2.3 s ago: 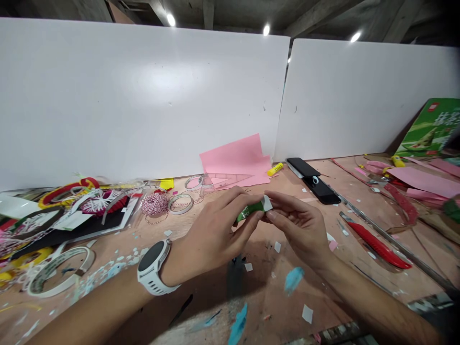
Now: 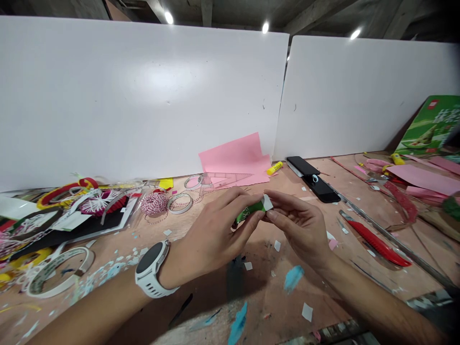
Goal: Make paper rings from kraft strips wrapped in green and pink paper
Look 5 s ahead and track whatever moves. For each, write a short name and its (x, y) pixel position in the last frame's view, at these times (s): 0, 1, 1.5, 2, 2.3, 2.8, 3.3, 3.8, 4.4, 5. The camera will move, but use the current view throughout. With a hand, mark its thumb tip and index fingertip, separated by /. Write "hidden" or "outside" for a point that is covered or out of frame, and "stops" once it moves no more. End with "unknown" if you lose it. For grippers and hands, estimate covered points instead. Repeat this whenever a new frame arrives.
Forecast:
kraft cardboard strip with green printed side: (250, 209) (250, 209) (250, 210) (251, 209) (251, 209) (251, 209) (228, 262) (227, 270) (236, 257) (225, 276)
left hand: (258, 218)/(270, 202) (259, 218)/(269, 201) (259, 218)/(269, 201) (259, 217)/(269, 200) (259, 218)/(269, 202) (260, 216)/(272, 196) (221, 166)/(230, 166) (204, 157)/(233, 176) (207, 161)/(227, 173) (256, 198)/(257, 212)
right hand: (268, 215)/(269, 192) (270, 215)/(270, 192) (268, 213)/(270, 193) (268, 213)/(271, 193) (268, 213)/(269, 193) (270, 211)/(269, 193) (253, 248)/(249, 208) (242, 270)/(225, 241) (241, 243)/(237, 233) (264, 216)/(266, 200)

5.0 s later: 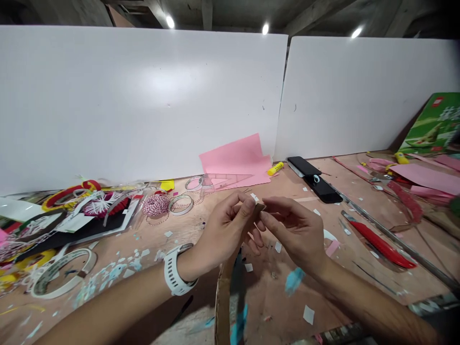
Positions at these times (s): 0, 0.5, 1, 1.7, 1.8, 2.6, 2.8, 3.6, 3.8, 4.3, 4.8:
kraft cardboard strip with green printed side: (224, 278) (227, 276) (226, 275) (226, 272) (225, 272) (225, 275) (225, 274) (226, 274) (225, 274) (232, 278) (239, 281)
right hand: (264, 217)/(265, 201) (263, 216)/(263, 204) (262, 215)/(262, 204) (261, 213)/(260, 203) (261, 214)/(259, 202) (263, 213)/(260, 203) (262, 214)/(260, 202) (262, 216)/(261, 205) (262, 214)/(262, 203) (259, 214)/(271, 208) (258, 215)/(271, 208)

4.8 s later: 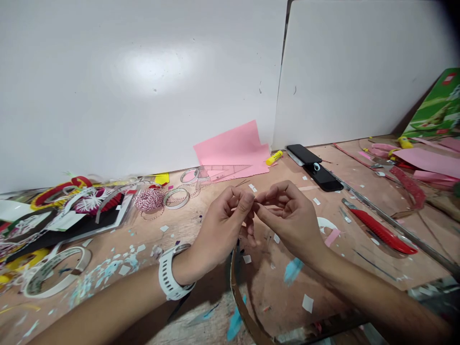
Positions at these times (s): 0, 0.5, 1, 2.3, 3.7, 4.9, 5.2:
right hand: (254, 208)/(268, 199) (253, 209)/(269, 202) (254, 208)/(270, 204) (253, 204)/(271, 205) (255, 205)/(254, 209) stops

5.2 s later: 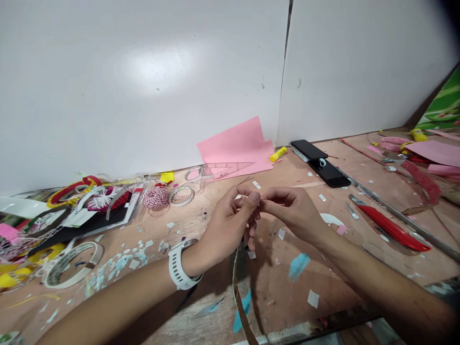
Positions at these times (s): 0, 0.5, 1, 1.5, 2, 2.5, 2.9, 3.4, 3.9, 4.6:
kraft cardboard strip with green printed side: (236, 276) (239, 267) (238, 265) (224, 269) (213, 281) (209, 286) (211, 263) (225, 257) (238, 216) (251, 188)
small white tape backing piece: hidden (260, 200) (260, 195) (263, 191) (265, 188) (261, 183) (259, 189) (254, 185) hidden hidden
left hand: (261, 194)/(259, 201) (256, 188)/(259, 201) (252, 186)/(257, 199) (259, 195)/(256, 190) (269, 207)/(266, 195) (254, 189)/(258, 193) (245, 178)/(252, 190) (245, 178)/(244, 182) (213, 159)/(204, 166) (240, 186)/(249, 182)
right hand: (259, 202)/(256, 208) (260, 201)/(261, 209) (261, 198)/(259, 201) (267, 187)/(262, 189) (266, 189)/(263, 192) (269, 183)/(267, 188) (265, 186)/(266, 188) (258, 199)/(254, 186) (258, 246)/(233, 231) (261, 198)/(253, 191)

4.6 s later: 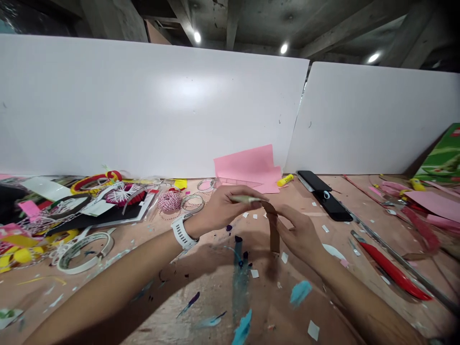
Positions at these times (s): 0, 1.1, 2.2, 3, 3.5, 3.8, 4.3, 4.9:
kraft cardboard strip with green printed side: (267, 206) (278, 249) (272, 219) (274, 198) (265, 207) (256, 204) (259, 215) (277, 232)
left hand: (263, 202)/(269, 200) (287, 268)/(294, 243) (248, 192)/(266, 210) (255, 195)/(247, 197) (256, 195)/(255, 197) (252, 190)/(253, 191) (250, 189)/(254, 194) (258, 195)/(263, 203)
right hand: (273, 217)/(266, 209) (287, 200)/(295, 185) (313, 189)/(309, 181) (290, 208)/(297, 190) (283, 231)/(278, 211) (278, 233)/(264, 221) (277, 223)/(266, 223) (305, 197)/(301, 200)

